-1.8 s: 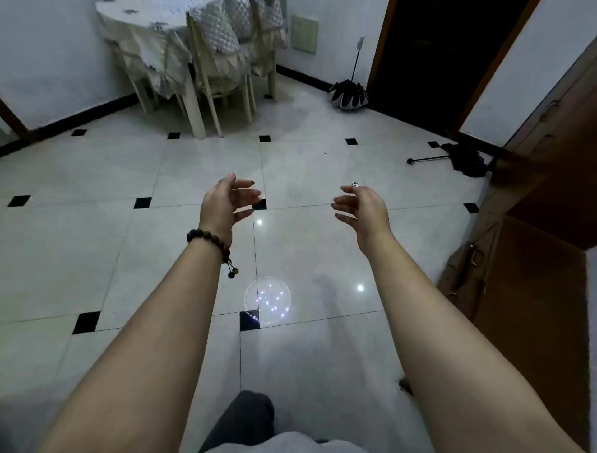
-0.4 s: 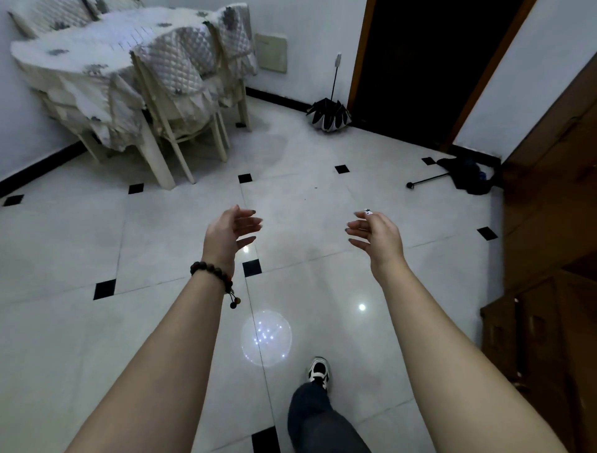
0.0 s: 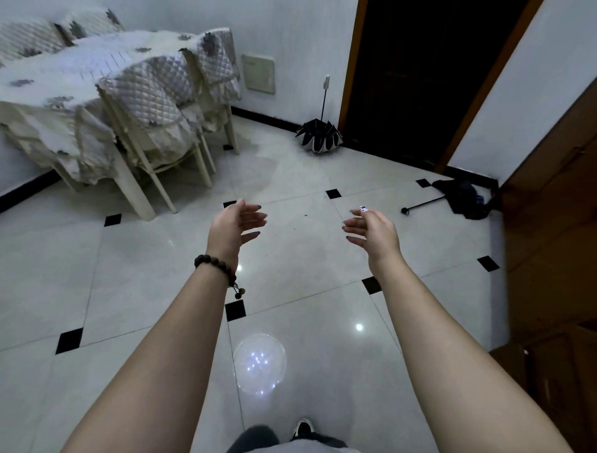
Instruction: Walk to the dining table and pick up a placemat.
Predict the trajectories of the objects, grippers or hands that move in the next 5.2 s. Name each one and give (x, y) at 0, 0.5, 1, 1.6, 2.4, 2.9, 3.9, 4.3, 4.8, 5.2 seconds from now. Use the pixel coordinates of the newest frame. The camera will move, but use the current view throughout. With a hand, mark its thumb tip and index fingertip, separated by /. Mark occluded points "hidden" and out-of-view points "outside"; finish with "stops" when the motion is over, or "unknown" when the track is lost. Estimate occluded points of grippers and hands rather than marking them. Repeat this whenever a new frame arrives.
left hand: (242, 203)/(261, 211) (257, 145)/(269, 151) (257, 88)/(266, 93) (280, 61)/(287, 63) (268, 39)/(273, 42) (264, 25)/(269, 28) (234, 11)/(239, 12) (214, 3)/(218, 4) (192, 1)/(196, 3) (170, 2)/(174, 3)
right hand: (362, 214)/(350, 214) (343, 154)/(335, 155) (327, 98)/(320, 100) (334, 68)/(328, 68) (309, 41)/(305, 41) (301, 29)/(298, 29) (262, 11)/(260, 11) (241, 2)/(239, 2) outside (181, 2)/(181, 1)

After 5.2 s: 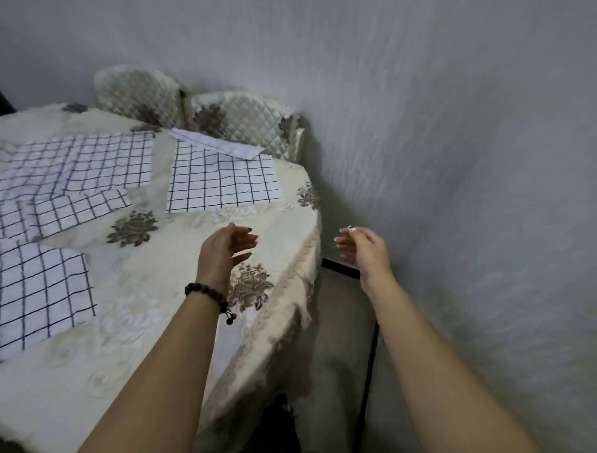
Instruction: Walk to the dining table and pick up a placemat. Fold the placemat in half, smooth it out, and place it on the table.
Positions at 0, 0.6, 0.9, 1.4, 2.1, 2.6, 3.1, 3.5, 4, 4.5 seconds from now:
white black-grid placemat: (222, 175) (222, 175) (222, 175) (222, 175) (216, 164) (202, 148) (199, 120) (175, 105) (151, 60) (153, 85)
left hand: (232, 225)/(251, 233) (156, 194)/(170, 194) (161, 187)/(174, 188) (237, 193)/(219, 181) (237, 176)/(238, 179) (213, 142)/(211, 152) (158, 133)/(155, 136) (91, 78)/(85, 82) outside outside
right hand: (349, 232)/(341, 233) (250, 164)/(243, 166) (244, 157)/(239, 160) (263, 205)/(253, 184) (254, 181)/(244, 166) (246, 135)/(223, 117) (210, 57)/(214, 64) (212, 18)/(210, 15) outside outside

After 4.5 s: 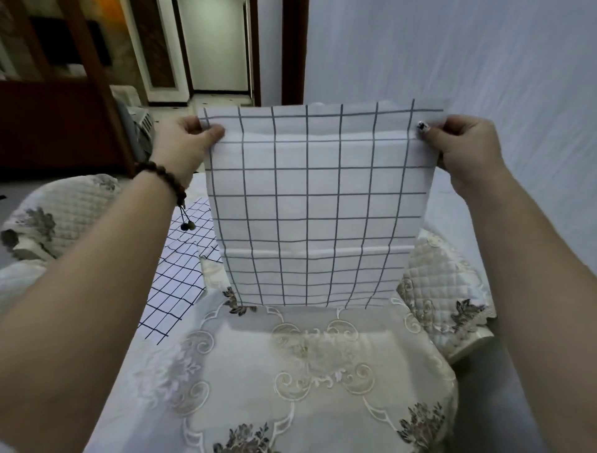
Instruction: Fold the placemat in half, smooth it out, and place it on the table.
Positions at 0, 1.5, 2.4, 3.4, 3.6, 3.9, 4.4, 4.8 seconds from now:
white black-grid placemat: (317, 213) (303, 284) (303, 310) (305, 326) (306, 325) (306, 324) (306, 319) (304, 319)
left hand: (227, 133)/(227, 131) (256, 216)/(253, 222) (239, 308)/(246, 315) (259, 268)/(255, 273) (255, 267)/(251, 272) (255, 267)/(250, 273) (295, 288)/(291, 273) (282, 293)/(269, 275)
right hand: (412, 132)/(414, 135) (356, 224)/(356, 230) (359, 319)/(363, 311) (351, 274)/(354, 278) (355, 275)/(356, 276) (355, 274)/(359, 279) (303, 288)/(306, 273) (325, 293)/(340, 277)

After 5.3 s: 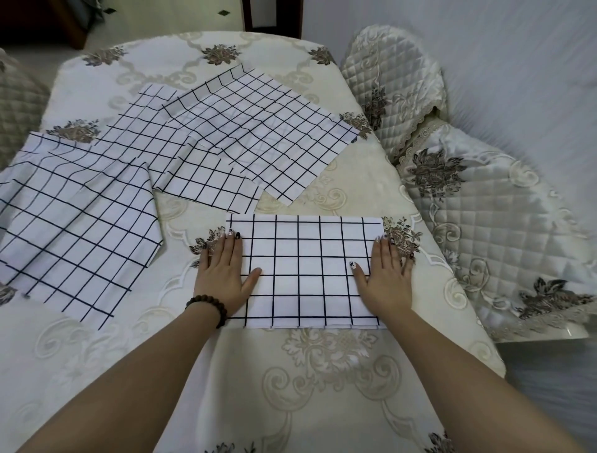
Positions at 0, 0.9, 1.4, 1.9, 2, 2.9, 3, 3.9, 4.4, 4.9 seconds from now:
white black-grid placemat: (305, 270) (305, 273) (307, 269) (305, 269) (306, 268) (316, 277) (318, 279) (366, 309) (387, 288) (376, 252)
left hand: (256, 266)/(235, 235) (272, 236)/(254, 210) (287, 285)/(277, 251) (264, 292)/(245, 260) (264, 290)/(246, 261) (249, 311)/(237, 317) (254, 318)/(244, 320) (297, 293)/(296, 303) (340, 311)/(335, 313) (337, 286)/(337, 289)
right hand: (358, 264)/(381, 239) (331, 234)/(353, 211) (299, 289)/(316, 261) (346, 298)/(371, 268) (347, 296)/(370, 267) (301, 340)/(290, 343) (306, 336)/(298, 341) (397, 373)/(398, 373) (436, 325)/(435, 327) (428, 270)/(434, 271)

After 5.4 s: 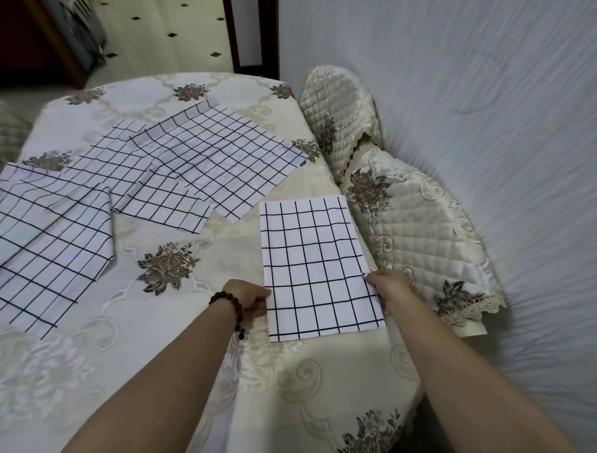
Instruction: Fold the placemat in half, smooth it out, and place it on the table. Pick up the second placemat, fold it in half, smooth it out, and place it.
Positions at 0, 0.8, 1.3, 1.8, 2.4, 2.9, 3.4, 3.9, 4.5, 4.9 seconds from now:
white black-grid placemat: (315, 265) (294, 264) stops
white black-grid placemat: (49, 248) (49, 248) (49, 248) (49, 248) (49, 248) (49, 248) (10, 243) (40, 247) outside outside
left hand: (271, 296)/(269, 299) (133, 305)/(152, 299) outside outside outside outside outside outside outside unknown
right hand: (364, 279)/(365, 279) (311, 262)/(298, 262) (160, 293)/(148, 300) (36, 333)/(17, 338) outside/(26, 319) (36, 318)/(45, 316) outside (45, 270)/(42, 252) outside outside

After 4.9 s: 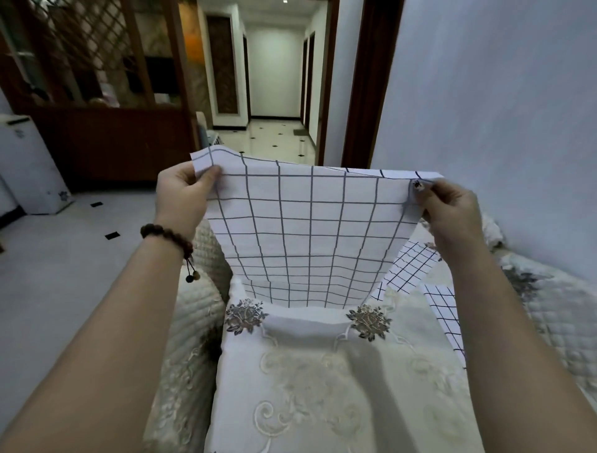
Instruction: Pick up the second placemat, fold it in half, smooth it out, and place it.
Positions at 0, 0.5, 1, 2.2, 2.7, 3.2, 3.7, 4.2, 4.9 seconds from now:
white black-grid placemat: (308, 238) (316, 250) (310, 300) (298, 338) (297, 344) (296, 345) (297, 355) (297, 356) (296, 351)
left hand: (219, 164)/(222, 168) (231, 139)/(232, 147) (248, 197)/(248, 204) (238, 335)/(232, 333) (236, 351)/(227, 346) (235, 340)/(226, 337) (292, 313)/(293, 299) (282, 318)/(271, 300) (283, 351)/(277, 340)
right hand: (417, 184)/(411, 184) (415, 161)/(412, 156) (384, 211)/(378, 211) (354, 346)/(361, 346) (355, 359)/(363, 363) (356, 350)/(369, 348) (300, 315)/(300, 302) (318, 317)/(331, 300) (289, 353)/(298, 337)

